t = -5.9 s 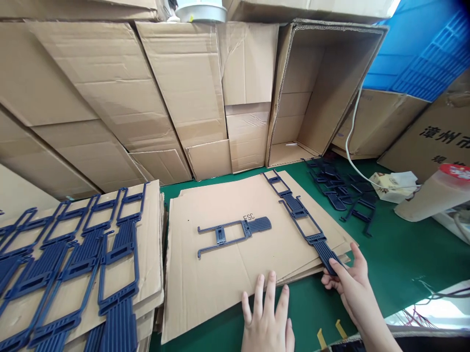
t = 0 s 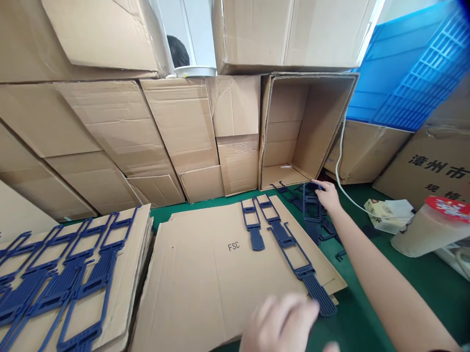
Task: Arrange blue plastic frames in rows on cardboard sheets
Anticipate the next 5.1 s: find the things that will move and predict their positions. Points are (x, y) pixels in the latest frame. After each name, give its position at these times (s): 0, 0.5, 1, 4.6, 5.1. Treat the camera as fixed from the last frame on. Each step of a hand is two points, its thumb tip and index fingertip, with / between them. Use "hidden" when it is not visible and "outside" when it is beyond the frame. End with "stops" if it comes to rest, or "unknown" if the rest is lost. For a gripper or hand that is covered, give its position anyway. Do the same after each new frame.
bunch of blue plastic frames: (313, 207) (308, 203) (327, 167) outside outside
large blue plastic frame: hidden hidden hidden (252, 284) (273, 283)
right hand: (317, 191)/(313, 183) (314, 187)/(308, 185) (324, 173)/(316, 177) (263, 310)/(262, 290) (279, 310)/(272, 294)

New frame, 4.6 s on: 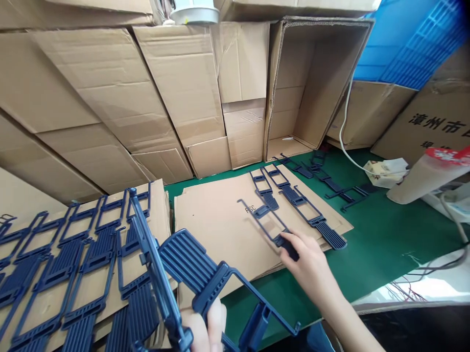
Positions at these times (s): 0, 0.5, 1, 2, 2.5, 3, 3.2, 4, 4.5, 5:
bunch of blue plastic frames: (192, 293) (202, 292) (212, 291) (226, 273) (219, 277) (213, 280) (210, 281) (225, 261) (237, 266) (223, 240)
large blue plastic frame: (272, 231) (288, 231) (293, 227) stops
small blue plastic frame: hidden hidden hidden (307, 264) (249, 227) (246, 204) (247, 199) stops
small blue plastic frame: (334, 187) (334, 187) (334, 187) (334, 187) (334, 187) (334, 187) (334, 187) (334, 187) (334, 187) (321, 180)
right hand: (285, 247)/(281, 234) (296, 248)/(288, 238) (299, 240)/(293, 232) (299, 208)/(297, 212) (275, 251)/(261, 249) (254, 231)/(250, 219) (253, 224)/(250, 213) (244, 251)/(250, 268) (262, 224)/(258, 235) (321, 183)/(327, 180)

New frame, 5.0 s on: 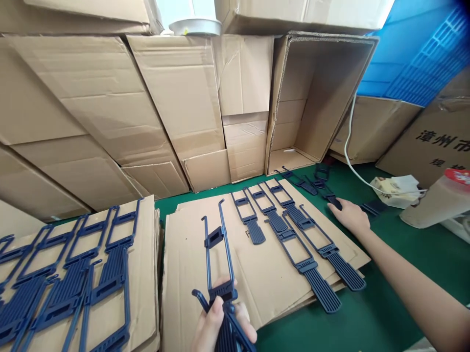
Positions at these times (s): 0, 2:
small blue plastic frame: (330, 198) (170, 251)
right hand: (330, 202)/(336, 198) (186, 239)/(192, 223)

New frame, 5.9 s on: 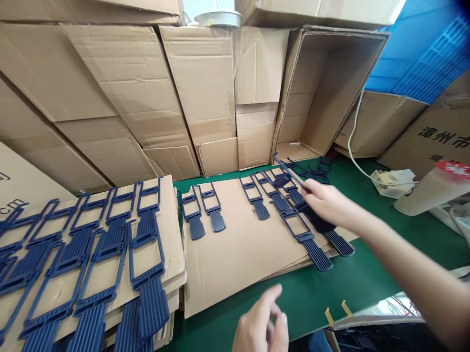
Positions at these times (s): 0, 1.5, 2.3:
bunch of blue plastic frames: (303, 194) (320, 180) (320, 180)
right hand: (306, 193)/(305, 197) (232, 227)/(242, 208) (236, 225)/(230, 215)

